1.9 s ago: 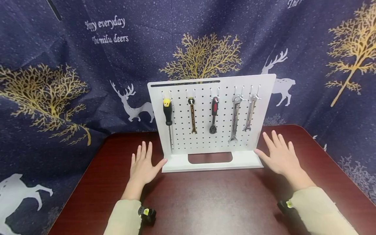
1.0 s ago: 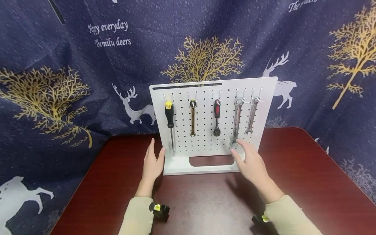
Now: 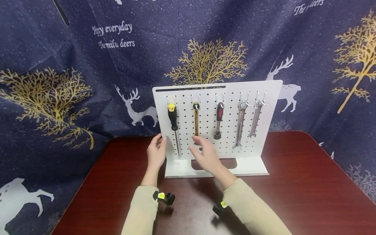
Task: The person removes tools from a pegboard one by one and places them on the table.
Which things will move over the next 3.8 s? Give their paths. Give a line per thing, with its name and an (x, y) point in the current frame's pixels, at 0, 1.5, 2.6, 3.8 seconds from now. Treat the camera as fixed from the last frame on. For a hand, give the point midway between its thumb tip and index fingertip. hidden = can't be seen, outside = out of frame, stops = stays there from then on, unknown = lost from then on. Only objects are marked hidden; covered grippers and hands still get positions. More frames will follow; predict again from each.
black and yellow screwdriver: (175, 129) (173, 131) (175, 138) (228, 150)
left hand: (162, 136) (163, 125) stops
right hand: (190, 142) (170, 122) (171, 124) (225, 137)

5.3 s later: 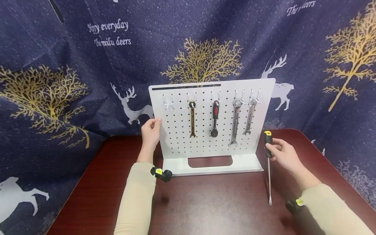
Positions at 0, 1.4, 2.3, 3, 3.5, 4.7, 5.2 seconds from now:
black and yellow screwdriver: (269, 161) (266, 169) (268, 165) stops
right hand: (269, 142) (264, 152) (265, 154) (263, 143) (248, 139) (200, 126) (191, 119)

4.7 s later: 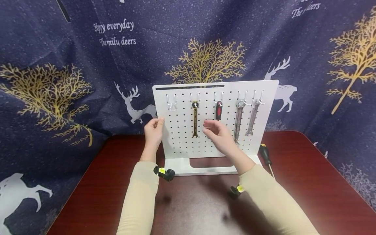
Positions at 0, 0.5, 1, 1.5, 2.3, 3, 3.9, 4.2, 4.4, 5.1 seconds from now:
gold combination wrench: (195, 119) (195, 119) (194, 123) (196, 127) (203, 131) (222, 138) (242, 149) (250, 150) (256, 152) (273, 157)
right hand: (203, 126) (194, 119) (193, 124) (195, 132) (202, 137) (221, 144) (240, 154) (248, 156) (254, 158) (272, 160)

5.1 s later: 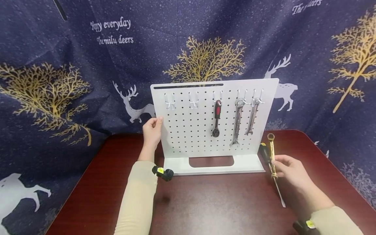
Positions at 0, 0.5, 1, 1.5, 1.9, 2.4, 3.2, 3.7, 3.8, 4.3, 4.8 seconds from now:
gold combination wrench: (273, 157) (277, 159) (278, 163) stops
right hand: (272, 160) (278, 162) (279, 165) (279, 166) (278, 166) (277, 160) (256, 146) (240, 139) (237, 137) (223, 128) (213, 128)

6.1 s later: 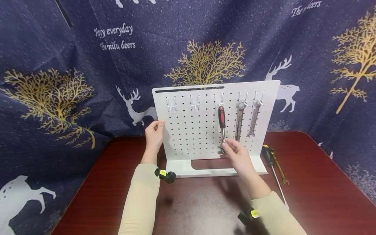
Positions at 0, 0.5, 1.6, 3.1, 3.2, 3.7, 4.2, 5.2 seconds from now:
ratchet with red and black handle: (223, 131) (223, 132) (231, 133) (259, 135) (263, 136) (278, 137) (286, 138) (289, 149)
right hand: (222, 143) (223, 145) (230, 147) (254, 149) (257, 149) (272, 149) (282, 149) (290, 156)

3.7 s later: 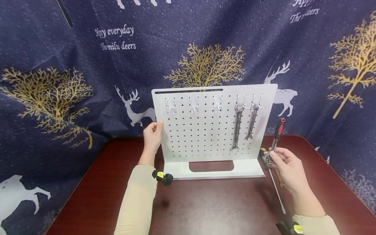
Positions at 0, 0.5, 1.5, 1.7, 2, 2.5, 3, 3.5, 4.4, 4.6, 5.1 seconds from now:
ratchet with red and black handle: (276, 141) (284, 142) (287, 153) (286, 156) (286, 159) (283, 164) (283, 168) (283, 168) (284, 169) hidden hidden
right hand: (270, 152) (280, 152) (287, 160) (287, 162) (288, 166) (287, 171) (287, 172) (287, 169) (263, 145) (257, 140) (241, 131)

